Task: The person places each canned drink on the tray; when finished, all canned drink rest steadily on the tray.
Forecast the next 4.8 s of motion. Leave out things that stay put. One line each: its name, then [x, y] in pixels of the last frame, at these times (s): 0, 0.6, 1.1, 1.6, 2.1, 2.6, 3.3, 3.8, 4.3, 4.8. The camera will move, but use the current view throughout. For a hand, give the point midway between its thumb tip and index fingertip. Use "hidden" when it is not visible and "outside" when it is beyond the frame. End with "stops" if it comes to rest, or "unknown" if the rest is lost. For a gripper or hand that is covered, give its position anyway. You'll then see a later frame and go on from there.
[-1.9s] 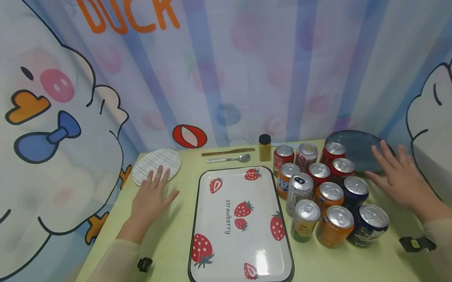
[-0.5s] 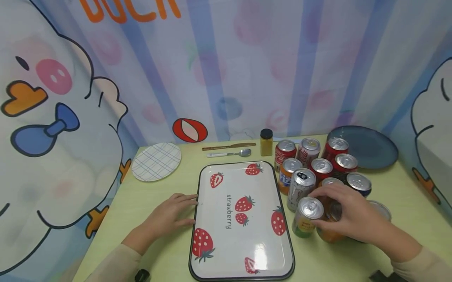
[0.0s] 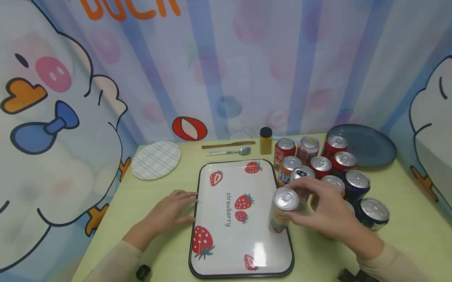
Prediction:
slim yellow and green can: [283, 209] [226, 176] [213, 165] [213, 167] [213, 162] stops
orange Fanta can: [349, 208] [349, 208] [349, 208] [349, 208] [349, 208] [349, 208] [349, 208] [335, 214] [332, 220] [276, 219]
right hand: [280, 196] [226, 166] [212, 155] [210, 157] [223, 167] [263, 191] [319, 207] [330, 209] [325, 213] [274, 211]

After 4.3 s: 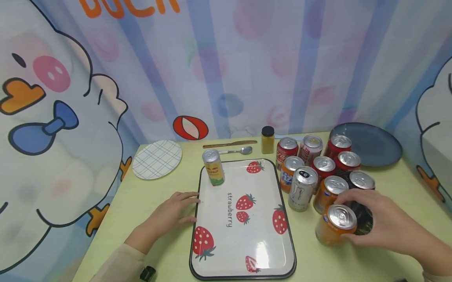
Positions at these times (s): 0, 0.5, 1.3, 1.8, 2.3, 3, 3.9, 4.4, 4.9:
orange Fanta can: [336, 225] [278, 223] [217, 188] stops
dark blue Pepsi can: [364, 219] [364, 219] [364, 219] [364, 219] [364, 219] [364, 219] [371, 222] [330, 221] [266, 216]
right hand: [328, 214] [276, 212] [215, 179] [212, 179] [242, 195] [322, 207] [359, 212] [323, 215] [262, 208]

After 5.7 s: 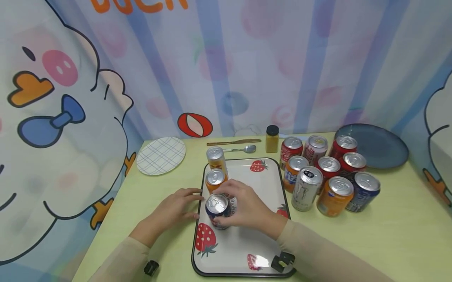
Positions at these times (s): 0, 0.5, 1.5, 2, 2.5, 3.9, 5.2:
tall silver can: [307, 188] [307, 188] [307, 189] [308, 190] [279, 210] [215, 238] [215, 238]
right hand: [215, 201] [224, 200] [302, 177] [302, 179] [276, 199] [230, 217] [329, 188]

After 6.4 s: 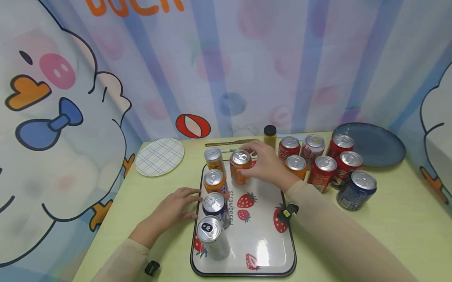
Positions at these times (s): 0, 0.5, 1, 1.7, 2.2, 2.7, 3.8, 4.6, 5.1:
dark blue soda can: [357, 190] [357, 190] [357, 190] [357, 190] [357, 191] [348, 193] [241, 184] stops
right hand: [238, 159] [233, 158] [256, 165] [337, 177] [350, 183] [341, 185] [241, 176] [258, 174] [319, 162]

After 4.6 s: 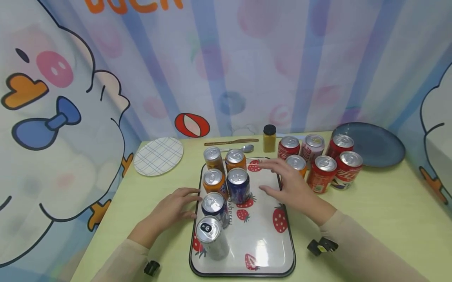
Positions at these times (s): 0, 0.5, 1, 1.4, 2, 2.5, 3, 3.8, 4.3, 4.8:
red and white Coca-Cola can: [346, 170] [346, 170] [346, 170] [349, 177] [309, 197] [252, 209] [242, 210] stops
red soda can: [321, 174] [321, 174] [321, 174] [321, 174] [321, 174] [321, 174] [321, 174] [321, 175] [320, 186] [283, 212]
right hand: [257, 174] [319, 162] [341, 162] [341, 169] [305, 188] [250, 200] [244, 201] [314, 165] [313, 177] [278, 202]

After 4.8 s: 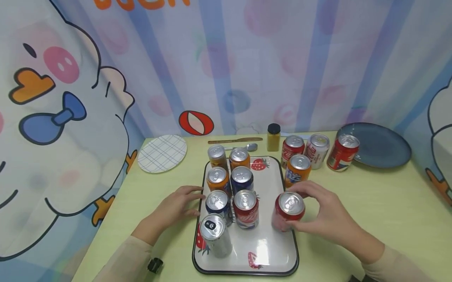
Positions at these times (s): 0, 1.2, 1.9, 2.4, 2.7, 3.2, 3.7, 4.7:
red soda can: [287, 211] [252, 240] stops
orange Fanta can: [297, 170] [297, 170] [297, 173] [289, 167] [271, 164] [263, 166] stops
right hand: [282, 202] [269, 196] [293, 163] [285, 159] [269, 156] [260, 156] [277, 148] [287, 147]

